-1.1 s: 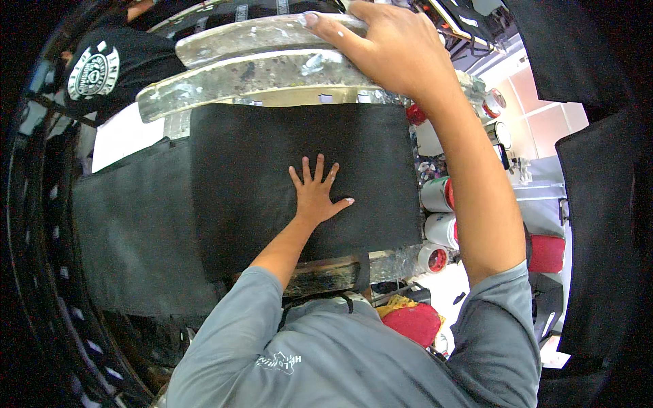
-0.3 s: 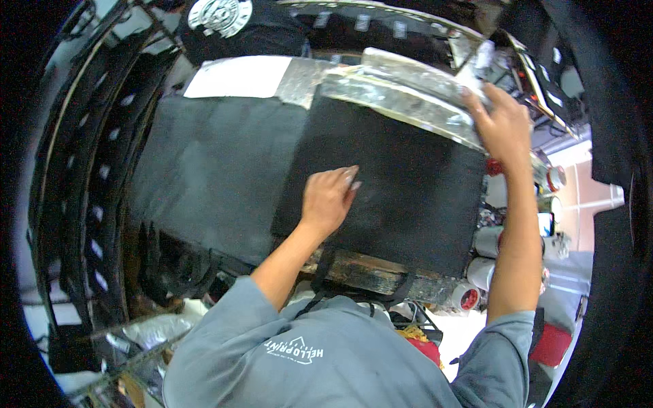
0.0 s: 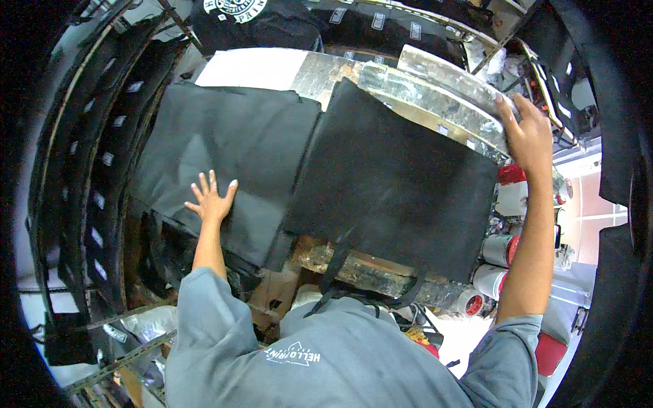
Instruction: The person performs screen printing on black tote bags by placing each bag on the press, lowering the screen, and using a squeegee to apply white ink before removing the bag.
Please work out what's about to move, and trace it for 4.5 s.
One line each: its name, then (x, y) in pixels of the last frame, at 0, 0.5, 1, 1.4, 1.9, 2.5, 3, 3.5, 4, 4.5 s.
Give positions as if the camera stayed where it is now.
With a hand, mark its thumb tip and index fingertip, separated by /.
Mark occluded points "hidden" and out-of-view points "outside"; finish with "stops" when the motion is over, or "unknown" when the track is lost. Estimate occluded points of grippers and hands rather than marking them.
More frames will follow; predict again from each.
screen printing frame: (434, 105) (423, 132) (413, 161) (410, 164) (415, 163) (415, 163) (411, 163) (438, 141) (445, 123) (435, 113)
ink-stained squeegee: (457, 80) (442, 105) (402, 188) (411, 149) (417, 129) (404, 186) (393, 216) (441, 150) (462, 96) (455, 90)
black tote bag: (393, 184) (393, 184) (393, 184) (393, 184) (393, 184) (393, 184) (393, 184) (393, 184) (403, 198) (383, 242)
left hand: (234, 182)/(209, 172) (359, 193)/(365, 142) (325, 196)/(348, 209) (324, 197)/(348, 211) (413, 128)/(402, 107) (388, 187)/(376, 174) (340, 226)/(325, 196) (350, 181)/(319, 142) (320, 216)/(310, 206) (236, 187)/(235, 159)
right hand: (498, 101)/(514, 101) (472, 126)/(494, 126) (430, 213)/(440, 195) (438, 169)/(442, 157) (437, 146)/(438, 133) (428, 196)/(427, 191) (403, 228)/(419, 217) (457, 168)/(482, 160) (493, 102)/(509, 122) (492, 110)/(509, 108)

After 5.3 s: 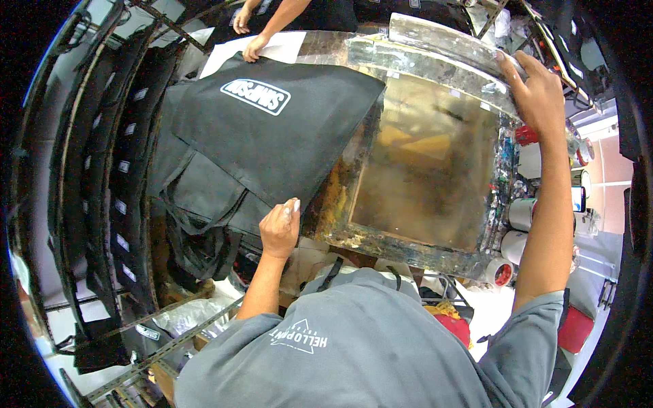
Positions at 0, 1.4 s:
screen printing frame: (439, 71) (452, 61)
black tote bag: (276, 128) outside
black tote bag: (204, 186) (348, 163)
left hand: (298, 204)/(295, 199) (430, 184)/(425, 176)
right hand: (500, 59)/(519, 57) (490, 43)/(507, 41)

